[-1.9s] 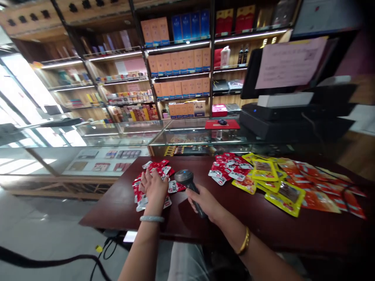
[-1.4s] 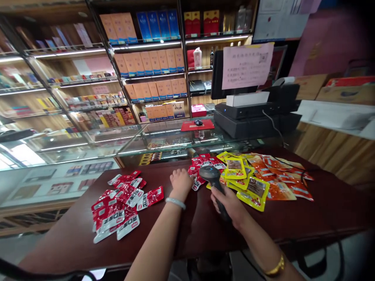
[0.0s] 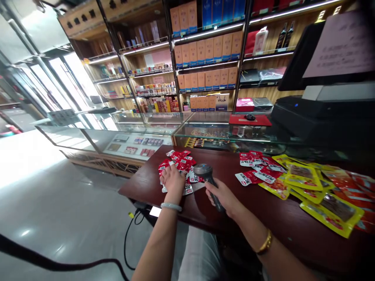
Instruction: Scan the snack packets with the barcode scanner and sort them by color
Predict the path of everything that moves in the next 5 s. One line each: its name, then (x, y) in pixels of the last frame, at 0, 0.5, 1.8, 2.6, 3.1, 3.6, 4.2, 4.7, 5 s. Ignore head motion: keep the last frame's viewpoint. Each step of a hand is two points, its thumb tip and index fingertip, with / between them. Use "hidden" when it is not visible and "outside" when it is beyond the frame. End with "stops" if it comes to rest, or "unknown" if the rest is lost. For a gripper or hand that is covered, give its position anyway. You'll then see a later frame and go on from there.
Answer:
gray handheld barcode scanner: (207, 180) (212, 178) (271, 187) (231, 190) (246, 188) (303, 197) (270, 186) (221, 184) (223, 183)
red and white snack packet: (246, 178) (246, 178) hidden (202, 173) hidden hidden hidden hidden hidden
red and white snack packet: hidden hidden hidden (270, 173) (270, 173) (256, 173) (240, 174) (186, 171) (188, 171)
left hand: (184, 171)/(174, 166) (204, 180)/(202, 177) (250, 177)/(244, 171) (199, 177)/(195, 170) (207, 172)/(199, 162) (266, 172)/(257, 168) (236, 179)/(232, 178) (186, 172)/(183, 168) (185, 171)/(178, 162)
right hand: (204, 181)/(208, 186) (210, 179)/(210, 183) (269, 188)/(264, 190) (230, 193)/(229, 196) (244, 192)/(243, 196) (304, 200)/(293, 200) (270, 191)/(268, 197) (220, 188)/(221, 193) (221, 187)/(221, 190)

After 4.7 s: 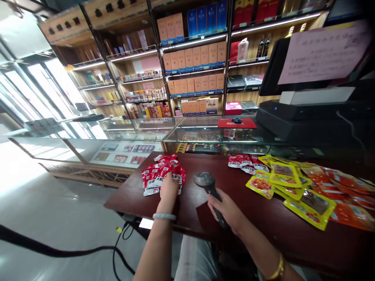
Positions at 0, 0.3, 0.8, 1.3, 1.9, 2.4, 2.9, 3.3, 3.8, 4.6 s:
gray handheld barcode scanner: (209, 190) (211, 188) (258, 182) (268, 182) (220, 177) (194, 182) (230, 176) (266, 180) (246, 187) (232, 185)
red and white snack packet: (236, 161) (236, 161) (236, 161) (236, 161) (201, 170) (173, 183) hidden hidden hidden hidden
red and white snack packet: hidden hidden hidden hidden (239, 161) (239, 161) (239, 161) (239, 159) (225, 179) (213, 177)
left hand: (176, 179)/(174, 175) (175, 178)/(168, 170) (234, 167)/(229, 164) (234, 166)/(227, 161) (198, 175)/(193, 173) (167, 173)/(160, 174) (213, 168)/(212, 163) (251, 168)/(249, 158) (224, 180)/(224, 177) (207, 181)/(203, 178)
right hand: (207, 194)/(209, 198) (209, 193)/(210, 196) (257, 185)/(254, 188) (267, 184)/(263, 188) (217, 178)/(216, 180) (191, 184)/(194, 188) (228, 178)/(227, 181) (264, 179)/(259, 182) (244, 189)/(241, 192) (229, 187)/(228, 190)

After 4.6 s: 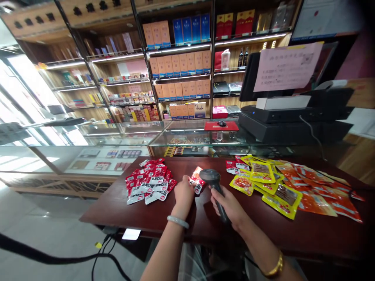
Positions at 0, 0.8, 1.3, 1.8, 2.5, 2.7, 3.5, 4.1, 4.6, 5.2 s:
gray handheld barcode scanner: (214, 186) (170, 183) (219, 177) (262, 181) (198, 179) (182, 181) (173, 184) (249, 177) (266, 179) (215, 178)
red and white snack packet: (197, 180) (155, 190) hidden hidden hidden hidden hidden hidden hidden hidden
red and white snack packet: (234, 168) (234, 168) (234, 168) (233, 163) (182, 174) (164, 181) (154, 194) hidden hidden hidden
red and white snack packet: hidden hidden hidden hidden (240, 162) (240, 162) (240, 162) (240, 162) (240, 158) (197, 173)
left hand: (193, 184)/(189, 182) (149, 176)/(141, 178) (206, 171)/(206, 167) (234, 170)/(223, 164) (185, 180)/(176, 175) (169, 179)/(159, 177) unknown
right hand: (211, 188)/(211, 191) (164, 185)/(169, 190) (217, 178)/(217, 182) (258, 180)/(258, 187) (196, 180)/(196, 183) (178, 183)/(181, 187) (169, 188)/(174, 193) (245, 178)/(243, 182) (263, 180)/(261, 184) (213, 181)/(215, 186)

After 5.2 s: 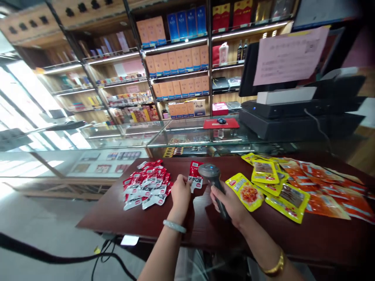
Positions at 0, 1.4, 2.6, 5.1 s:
gray handheld barcode scanner: (214, 181) (212, 196) (271, 193) (250, 153)
red and white snack packet: (196, 175) (157, 182) hidden hidden
yellow snack packet with red food picture: (245, 192) (245, 192) (217, 163) (207, 163)
left hand: (189, 180)/(187, 183) (159, 176)/(154, 177) (209, 160)/(210, 162) (236, 164)/(233, 163)
right hand: (212, 185)/(214, 190) (209, 202)/(211, 206) (269, 197)/(264, 197) (249, 151)/(246, 157)

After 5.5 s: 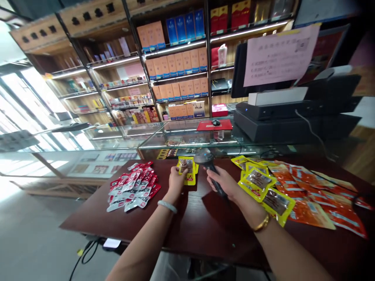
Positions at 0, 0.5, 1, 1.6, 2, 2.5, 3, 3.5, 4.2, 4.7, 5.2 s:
gray handheld barcode scanner: (209, 165) (206, 170) (262, 194) (256, 207) (208, 198) (216, 202) (292, 235) (290, 236) (199, 209) (240, 210) (290, 227)
yellow snack packet: (257, 182) (257, 182) (242, 182) (225, 182) (183, 186) (170, 175) (165, 176) stops
yellow snack packet: (277, 205) (277, 205) (277, 205) (277, 205) (277, 205) (277, 205) (262, 203) (246, 202) (173, 189) (163, 187) (163, 187)
left hand: (186, 170)/(180, 171) (180, 172)/(173, 168) (243, 183)/(237, 175) (220, 187)/(215, 181) (182, 192)/(177, 188) (182, 182)/(170, 170) (261, 206)/(253, 198) (240, 204)/(234, 195) (168, 192)/(162, 188) (203, 190)/(196, 177) (264, 181)/(245, 171)
right hand: (206, 169)/(206, 171) (203, 175)/(204, 176) (257, 196)/(256, 199) (252, 211)/(250, 209) (204, 202)/(204, 202) (212, 208)/(212, 206) (286, 238)/(281, 239) (285, 241)/(282, 246) (195, 216)/(197, 216) (236, 217)/(235, 217) (288, 230)/(280, 228)

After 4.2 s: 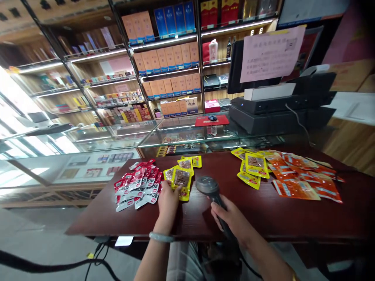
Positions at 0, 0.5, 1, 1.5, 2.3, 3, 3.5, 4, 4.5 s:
gray handheld barcode scanner: (213, 196) (249, 193) (290, 201) (281, 198) (211, 196) (265, 194) (271, 195) (277, 200) (221, 194)
yellow snack packet: (182, 183) (173, 180) stops
yellow snack packet: (256, 164) (256, 164) (257, 160) (238, 168) (176, 182) (182, 179) (179, 174) stops
yellow snack packet: (249, 179) (249, 179) (249, 179) (249, 179) (249, 179) (249, 179) (249, 179) (239, 175) (195, 181)
left hand: (177, 186)/(169, 183) (210, 181)/(202, 170) (263, 167)/(245, 161) (233, 174)/(227, 170) (177, 187)/(164, 176) (190, 177)/(185, 169) (235, 172)/(229, 166) (233, 177)/(227, 171) (190, 184)/(186, 180)
right hand: (212, 202)/(210, 203) (248, 198)/(245, 199) (291, 203)/(282, 204) (279, 202)/(274, 207) (209, 202)/(208, 202) (265, 199)/(261, 202) (271, 198)/(263, 199) (276, 203)/(273, 208) (219, 199)/(217, 200)

